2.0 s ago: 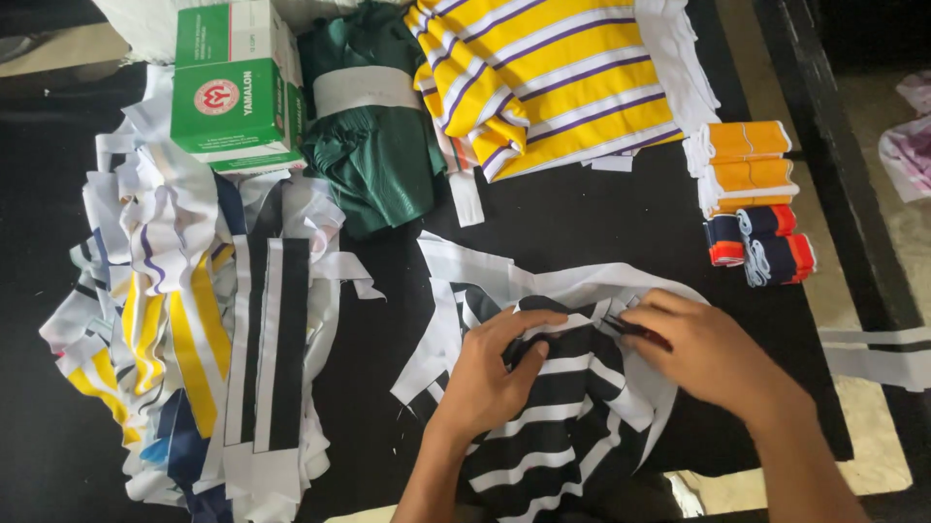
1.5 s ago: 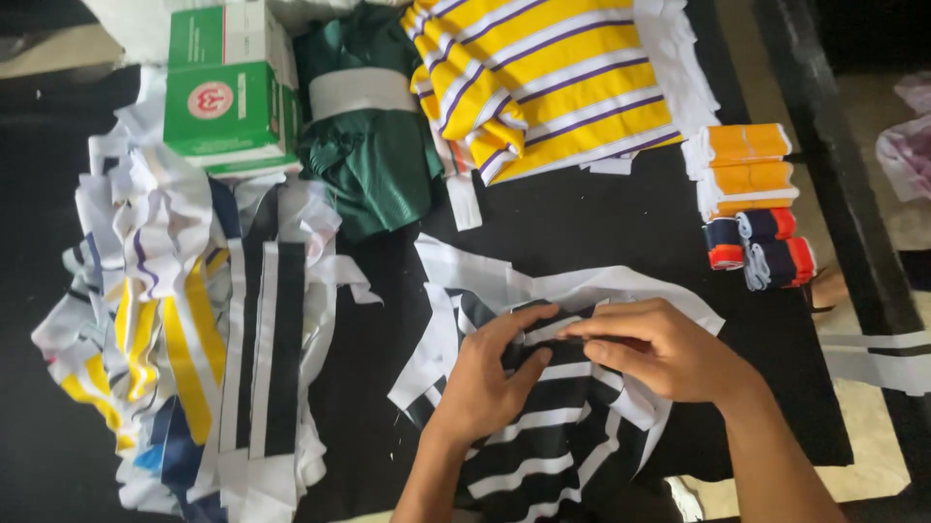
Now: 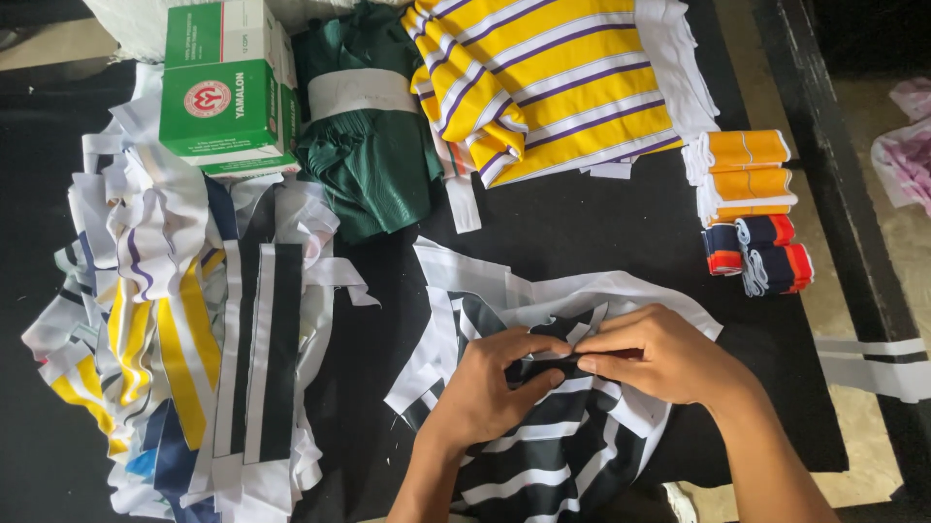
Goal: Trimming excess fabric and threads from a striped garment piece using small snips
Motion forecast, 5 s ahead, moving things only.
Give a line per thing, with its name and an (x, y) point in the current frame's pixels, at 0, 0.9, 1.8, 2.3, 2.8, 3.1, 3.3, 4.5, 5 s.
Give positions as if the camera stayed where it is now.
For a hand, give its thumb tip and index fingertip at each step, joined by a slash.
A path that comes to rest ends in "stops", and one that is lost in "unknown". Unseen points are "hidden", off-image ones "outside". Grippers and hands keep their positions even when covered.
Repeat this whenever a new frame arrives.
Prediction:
left hand: (564, 375)/(570, 346) (567, 376)/(573, 345) (566, 380)/(579, 347) (567, 380)/(578, 344) (567, 380)/(577, 341) (566, 382)/(579, 342) (565, 382)/(578, 340) (568, 384)/(579, 338) (557, 372)/(567, 316)
right hand: (581, 367)/(566, 355) (575, 367)/(564, 353) (574, 376)/(570, 369) (575, 373)/(578, 371) (578, 371)/(573, 365) (572, 373)/(583, 379) (578, 373)/(570, 367) (573, 373)/(571, 373) (593, 378)/(578, 357)

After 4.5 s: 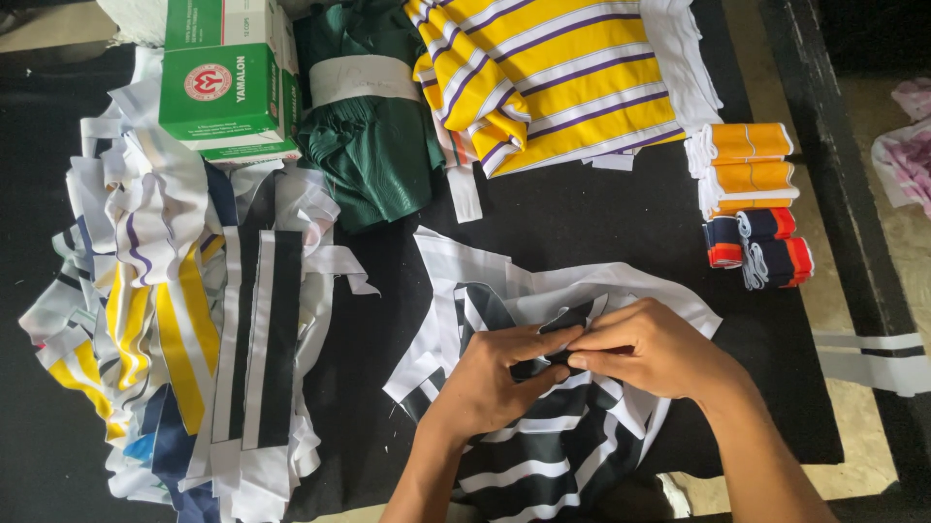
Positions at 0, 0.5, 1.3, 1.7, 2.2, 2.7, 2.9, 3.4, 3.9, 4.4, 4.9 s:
small red-handled thread snips: (611, 350) (621, 344) (651, 317) (643, 310) (631, 313) (630, 319) (620, 336) (612, 336) stops
left hand: (567, 373)/(579, 328) (557, 360)/(568, 305) (509, 320)/(510, 329) (559, 354)/(551, 320) (543, 343)/(566, 336) (560, 349)/(568, 329) (559, 350)/(566, 321) stops
right hand: (573, 362)/(570, 363) (593, 367)/(578, 347) (616, 329)/(636, 343) (612, 322)/(633, 337) (597, 325)/(610, 332) (602, 335)/(595, 316) (602, 353)/(583, 336) (597, 344)/(585, 339) (590, 341)/(590, 348) (589, 341)/(587, 342) (583, 343)/(578, 342)

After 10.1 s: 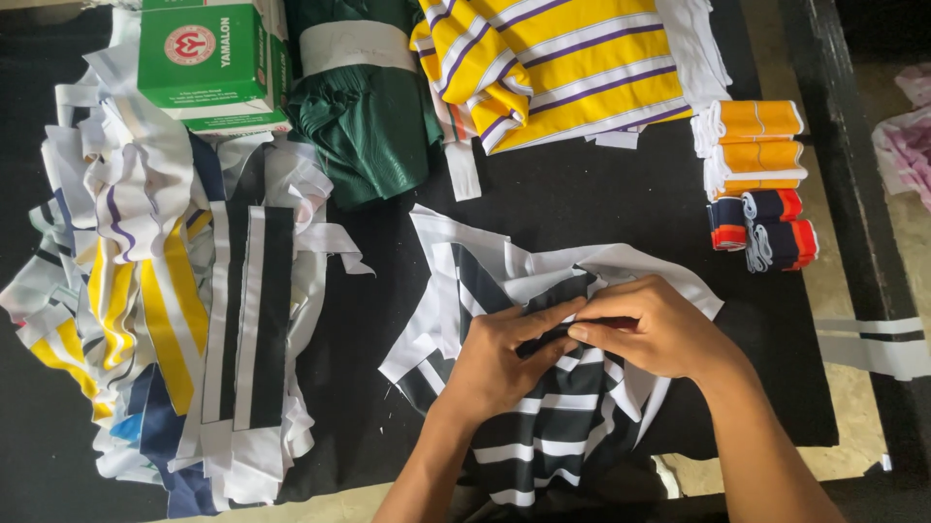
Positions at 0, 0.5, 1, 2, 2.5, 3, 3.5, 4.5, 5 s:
left hand: (571, 341)/(582, 301) (555, 348)/(577, 293) (551, 335)/(570, 299) (566, 345)/(573, 318) (565, 344)/(575, 315) (568, 347)/(577, 315) (564, 349)/(575, 316) stops

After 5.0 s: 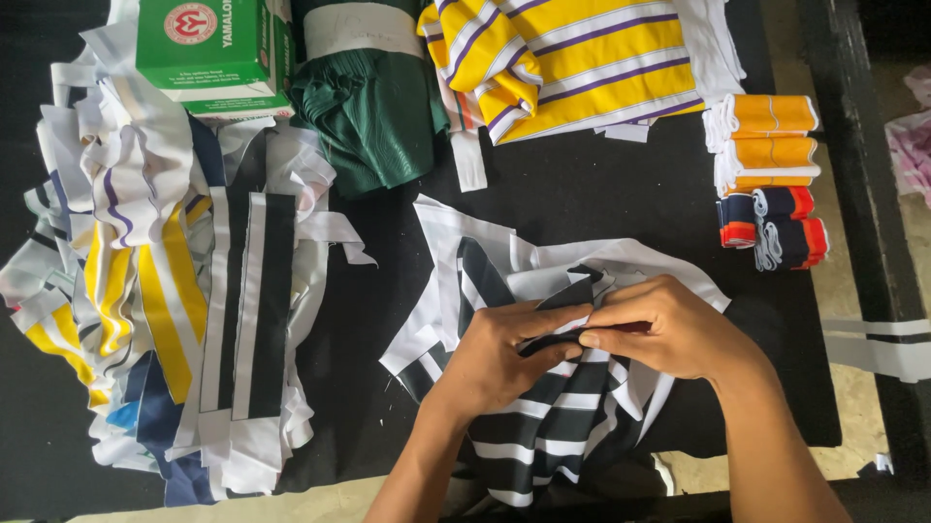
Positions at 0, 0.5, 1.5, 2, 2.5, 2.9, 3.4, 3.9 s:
small red-handled thread snips: (618, 328) (618, 328) (615, 327) (618, 327) (623, 310) (680, 305) (668, 290) (661, 284)
left hand: (570, 348)/(583, 311) (570, 347)/(583, 305) (570, 349)/(584, 305) (573, 348)/(586, 300) (554, 339)/(571, 289) (556, 335)/(534, 306) (546, 310)/(517, 305) (572, 338)/(562, 312)
right hand: (584, 335)/(567, 337) (585, 333)/(565, 335) (581, 334)/(565, 338) (586, 332)/(577, 338) (582, 335)/(560, 289) (646, 330)/(655, 335) (630, 315)/(649, 311) (621, 307)/(634, 292)

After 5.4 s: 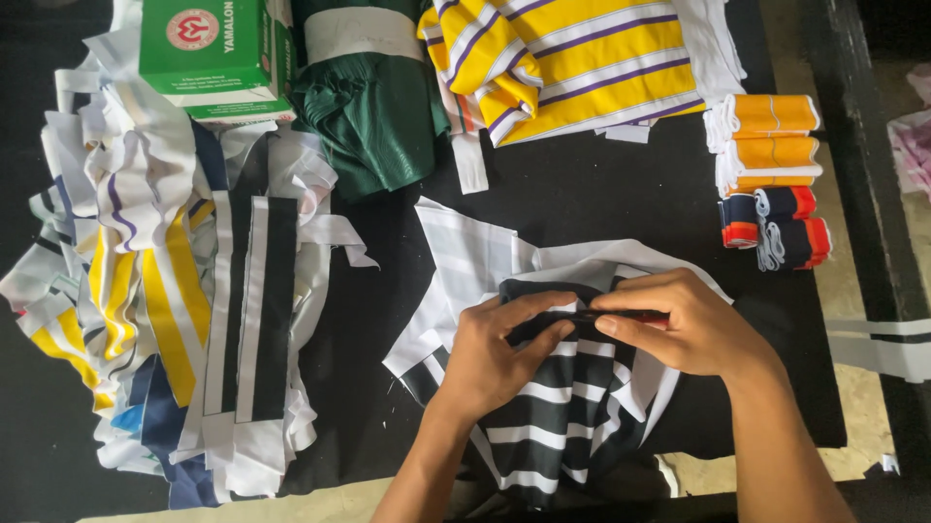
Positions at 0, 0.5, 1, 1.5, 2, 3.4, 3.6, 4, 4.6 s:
right hand: (601, 318)/(587, 324) (595, 314)/(574, 316) (591, 317)/(565, 308) (598, 315)/(571, 308) (596, 314)/(570, 312) (594, 314)/(570, 314) (591, 318)/(568, 316) stops

